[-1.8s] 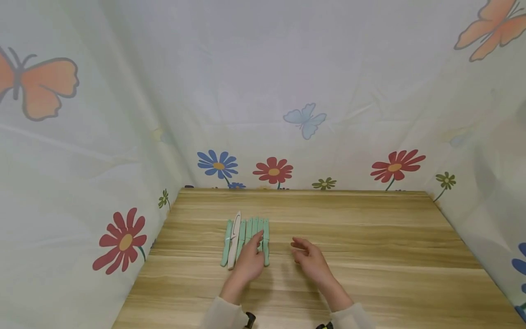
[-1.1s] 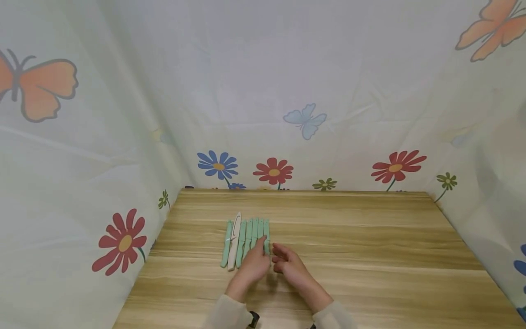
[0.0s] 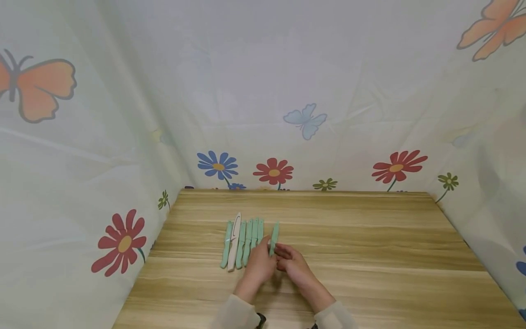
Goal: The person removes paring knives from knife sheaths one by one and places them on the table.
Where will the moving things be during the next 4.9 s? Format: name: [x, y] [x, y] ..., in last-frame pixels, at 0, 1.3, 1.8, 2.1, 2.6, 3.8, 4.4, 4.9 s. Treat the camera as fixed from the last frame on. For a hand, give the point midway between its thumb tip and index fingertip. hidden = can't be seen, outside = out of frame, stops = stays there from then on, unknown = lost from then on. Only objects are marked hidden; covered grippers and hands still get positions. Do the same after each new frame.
mint-green handled paring knife: [272, 250] [288, 256] [300, 259] [303, 263] [304, 267] [303, 270] [303, 271] [304, 275]
mint-green knife sheath: [275, 233] [287, 232] [300, 235] [302, 238] [304, 242] [303, 244] stops
left hand: [275, 242] [290, 246] [302, 251] [306, 257] [308, 263] [307, 266] stops
right hand: [280, 249] [295, 249] [304, 252] [307, 256] [308, 261] [307, 264] [307, 265] [310, 259]

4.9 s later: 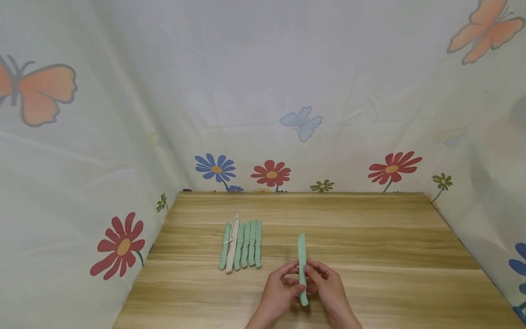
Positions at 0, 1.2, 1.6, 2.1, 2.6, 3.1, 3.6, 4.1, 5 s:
mint-green handled paring knife: [302, 275] [305, 279] [308, 283] [308, 284] [307, 288] [301, 278] [300, 269] [301, 263] [312, 253]
mint-green knife sheath: [302, 249] [305, 254] [309, 252] [310, 248] [319, 241] [319, 247] [314, 258] [314, 261] [326, 254]
left hand: [306, 270] [311, 282] [312, 285] [313, 288] [312, 292] [307, 281] [306, 271] [307, 265] [317, 255]
right hand: [308, 260] [309, 253] [312, 251] [314, 246] [323, 240] [322, 246] [317, 258] [317, 260] [329, 254]

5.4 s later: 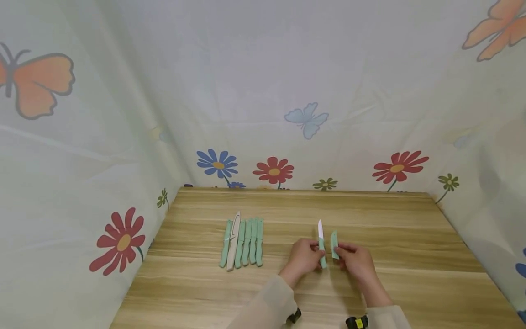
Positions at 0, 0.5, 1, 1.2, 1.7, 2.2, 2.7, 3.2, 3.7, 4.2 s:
mint-green handled paring knife: [321, 244] [324, 238] [328, 236] [327, 234] [329, 232] [329, 230] stops
mint-green knife sheath: [334, 244] [334, 240] [335, 237] [335, 235] [335, 233] [335, 231] stops
left hand: [326, 247] [328, 243] [330, 239] [331, 237] [331, 235] [334, 232] [332, 228] [330, 229] stops
right hand: [338, 244] [339, 239] [339, 235] [339, 233] [339, 230] stops

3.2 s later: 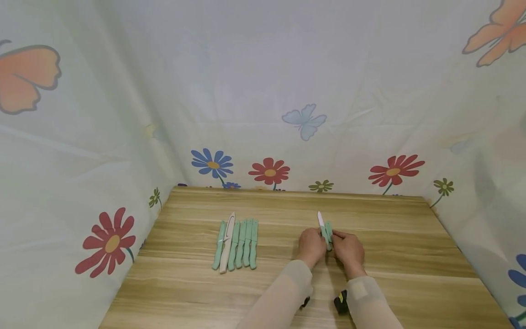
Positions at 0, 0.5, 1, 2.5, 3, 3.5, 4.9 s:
left hand: [325, 231] [325, 229] [323, 230] [264, 248] stops
right hand: [336, 231] [335, 230] [335, 231] [283, 251] [270, 253] [270, 255] [275, 256]

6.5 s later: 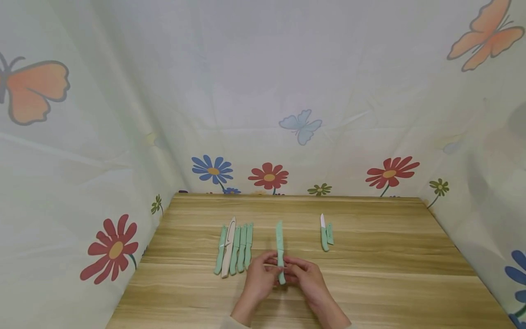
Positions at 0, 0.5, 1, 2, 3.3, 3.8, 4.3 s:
mint-green handled paring knife: [280, 257] [288, 260] [292, 261] [292, 264] [295, 271] stops
mint-green knife sheath: [279, 235] [288, 239] [292, 240] [292, 242] [295, 248] stops
left hand: [285, 257] [293, 262] [296, 263] [297, 265] [300, 273] stops
right hand: [289, 258] [293, 261] [297, 262] [298, 265] [300, 251] stops

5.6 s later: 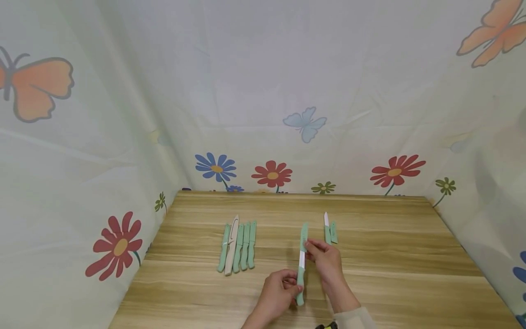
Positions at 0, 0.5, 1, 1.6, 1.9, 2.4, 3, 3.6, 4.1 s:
mint-green handled paring knife: [301, 274] [298, 273] [291, 264] [290, 259] [290, 257] [290, 256] [293, 257] [295, 255] [298, 250]
mint-green knife sheath: [304, 237] [312, 234] [302, 249] [298, 260] [297, 262] [297, 264] [299, 263] [305, 259] [308, 253]
left hand: [305, 280] [302, 279] [297, 268] [295, 262] [294, 261] [295, 260] [298, 259] [300, 259] [305, 256]
right hand: [308, 240] [315, 236] [307, 252] [302, 263] [300, 265] [300, 266] [303, 265] [310, 260] [313, 254]

